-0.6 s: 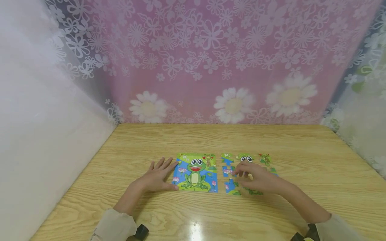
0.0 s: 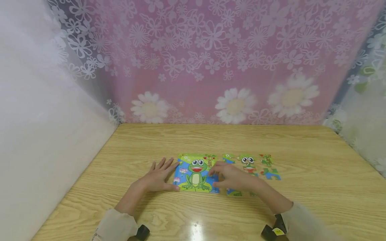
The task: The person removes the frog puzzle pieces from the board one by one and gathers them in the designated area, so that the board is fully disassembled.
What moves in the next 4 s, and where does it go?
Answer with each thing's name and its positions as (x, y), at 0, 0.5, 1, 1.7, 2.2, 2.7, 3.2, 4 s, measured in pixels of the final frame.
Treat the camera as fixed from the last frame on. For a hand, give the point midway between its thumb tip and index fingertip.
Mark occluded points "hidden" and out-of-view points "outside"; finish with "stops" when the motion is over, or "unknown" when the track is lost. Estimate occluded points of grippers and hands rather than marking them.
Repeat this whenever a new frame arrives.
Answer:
blue and green corner puzzle piece: (212, 186) (211, 186) (211, 185) (213, 182) (239, 179) (263, 183) (275, 189) (278, 190)
right hand: (214, 181) (213, 183) (213, 183) (218, 179) (243, 178) (268, 183) (280, 189) (282, 192)

